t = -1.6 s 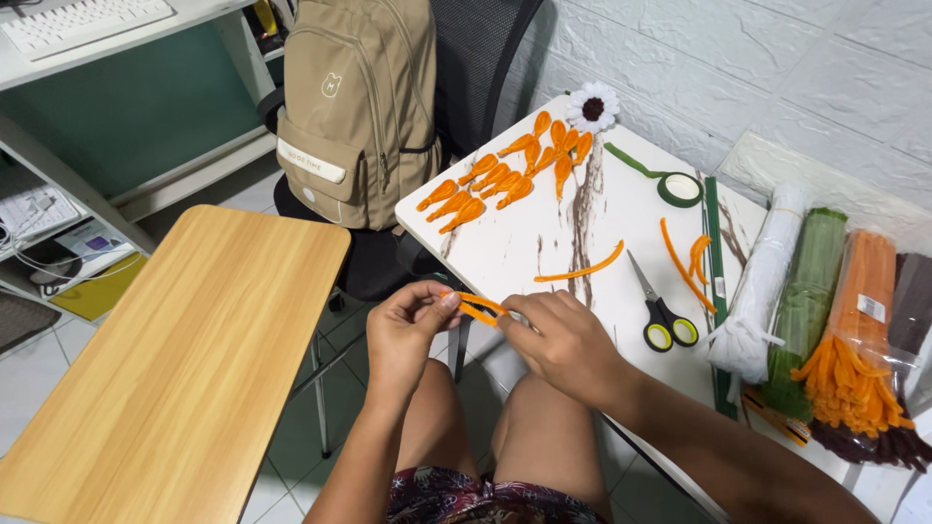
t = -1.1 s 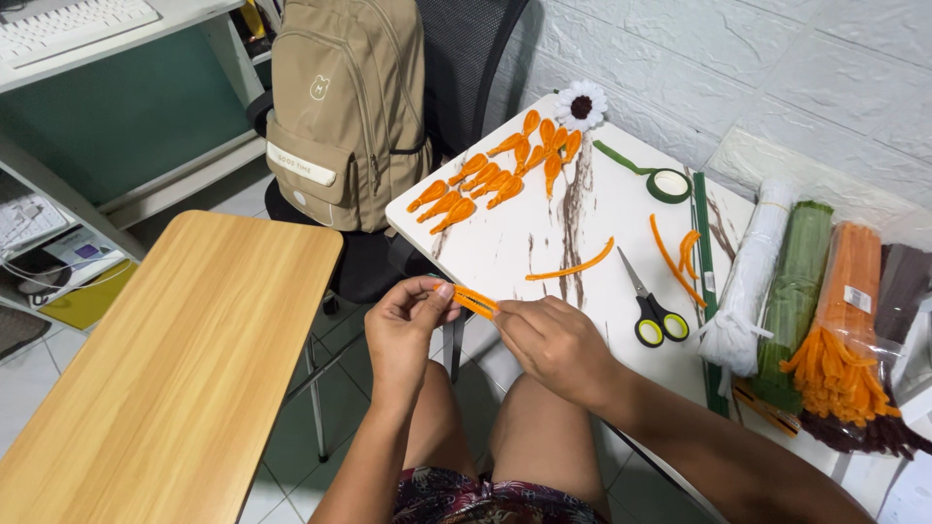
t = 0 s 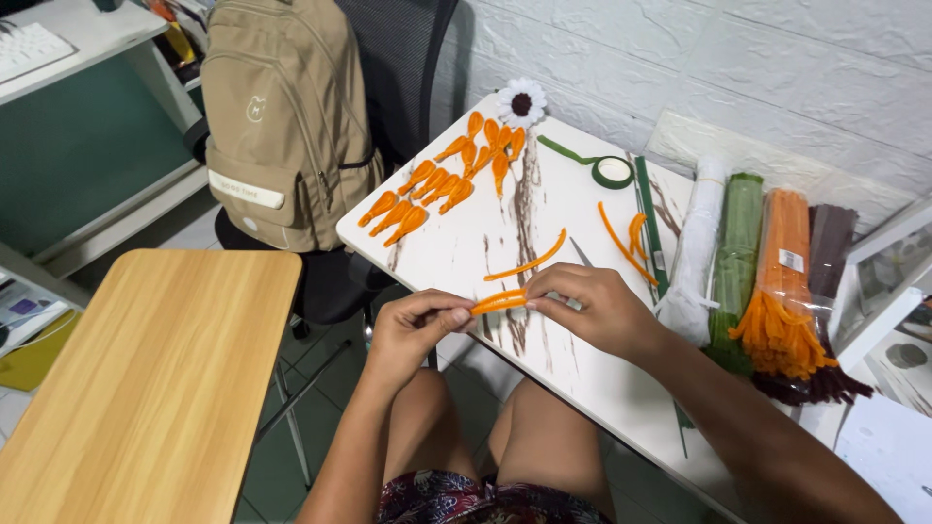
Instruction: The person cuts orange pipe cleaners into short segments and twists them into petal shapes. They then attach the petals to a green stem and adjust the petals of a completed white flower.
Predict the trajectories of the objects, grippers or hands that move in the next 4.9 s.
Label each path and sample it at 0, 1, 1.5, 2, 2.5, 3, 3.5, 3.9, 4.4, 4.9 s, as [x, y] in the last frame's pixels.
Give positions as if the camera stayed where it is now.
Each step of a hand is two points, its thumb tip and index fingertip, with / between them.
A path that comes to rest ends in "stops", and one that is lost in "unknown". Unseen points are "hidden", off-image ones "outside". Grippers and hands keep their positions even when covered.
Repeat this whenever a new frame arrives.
orange pipe cleaner segment: [498, 301] [516, 297] [473, 252] [463, 245] stops
orange pipe cleaner segment: [532, 265] [532, 265] [532, 265] [543, 266] [571, 288] [538, 327] [539, 327] [535, 310] [525, 300] [521, 298]
left hand: [462, 314]/[468, 304] [490, 308]/[485, 302] [461, 266]/[456, 260] [512, 280]/[500, 280] [520, 312]/[522, 300] [514, 300]/[509, 278] [524, 305]/[525, 286] [506, 295]/[507, 287] [493, 289]/[493, 285] [488, 286]/[488, 287]
right hand: [532, 307]/[531, 297] [553, 304]/[555, 296] [580, 280]/[584, 242] [583, 300]/[583, 291] [602, 271]/[584, 262] [560, 297]/[550, 280] [542, 316]/[536, 305] [554, 309]/[548, 278] [555, 323]/[549, 313] [549, 326]/[555, 317]

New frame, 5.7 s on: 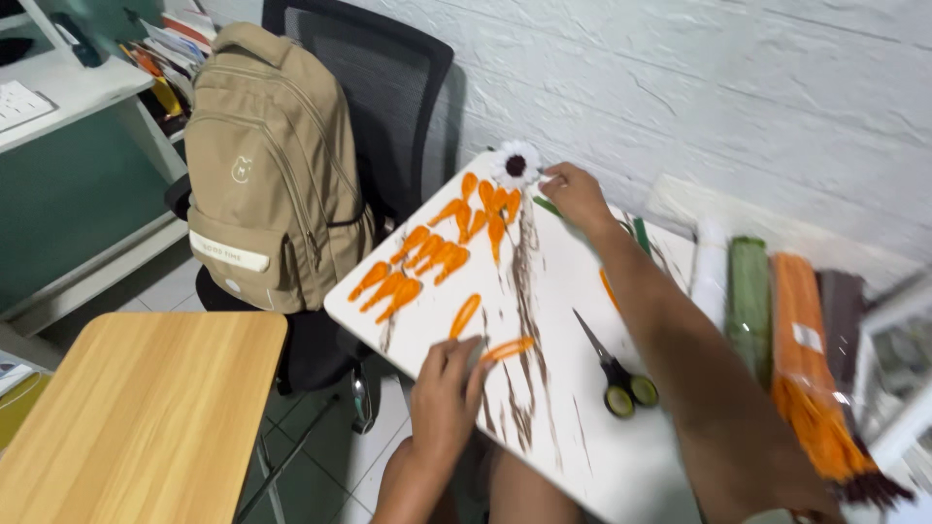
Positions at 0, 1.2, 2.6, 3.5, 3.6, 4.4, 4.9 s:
orange pipe cleaner segment: [507, 349] [456, 402] stops
white pipe cleaner flower with green stem: [515, 164] [346, 257] [207, 400] [236, 397] [237, 391] [258, 413] [243, 436]
left hand: [487, 362]/[475, 338] [324, 367]/[365, 359] [327, 450]/[316, 441] [347, 454]/[328, 451] [345, 454]/[334, 452] [285, 401]/[292, 384] [278, 408]/[286, 390]
right hand: [544, 186]/[549, 175] [382, 225]/[348, 224] [322, 379]/[311, 391] [323, 391]/[326, 395] [326, 384]/[324, 393] [327, 373]/[338, 398] [321, 382]/[316, 365]

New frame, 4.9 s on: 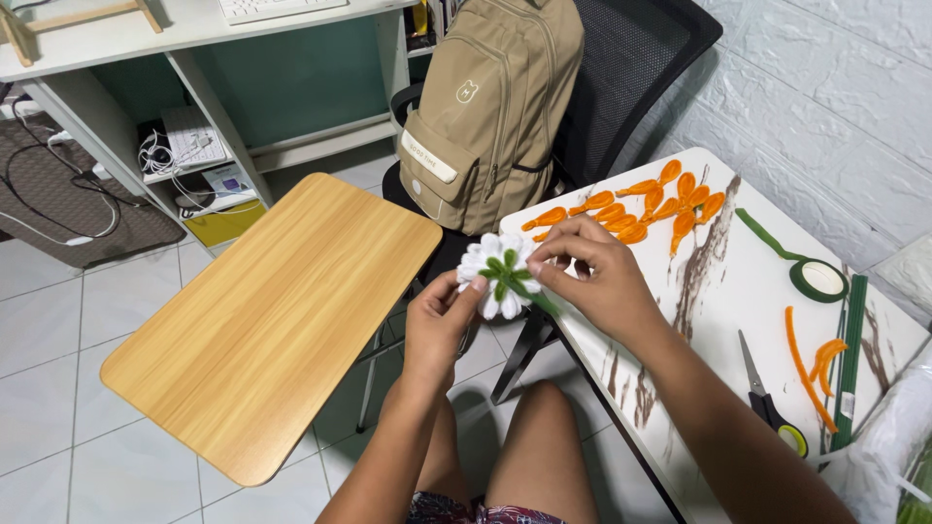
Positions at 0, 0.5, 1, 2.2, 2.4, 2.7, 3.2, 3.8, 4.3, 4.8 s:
left hand: [480, 282]/[485, 274] [487, 280]/[489, 273] [492, 283]/[492, 277] [499, 284]/[500, 274] [493, 282]/[494, 266] [487, 286]/[474, 254] [487, 290]/[473, 255] [462, 280]/[463, 259] [475, 286]/[476, 271] [464, 280]/[470, 274]
right hand: [533, 272]/[532, 258] [522, 270]/[528, 267] [525, 265]/[529, 238] [517, 267]/[507, 266] [528, 261]/[514, 266] [521, 272]/[509, 242] [517, 275]/[503, 254] [521, 259]/[511, 256] [525, 260]/[513, 256] [521, 266]/[511, 276]

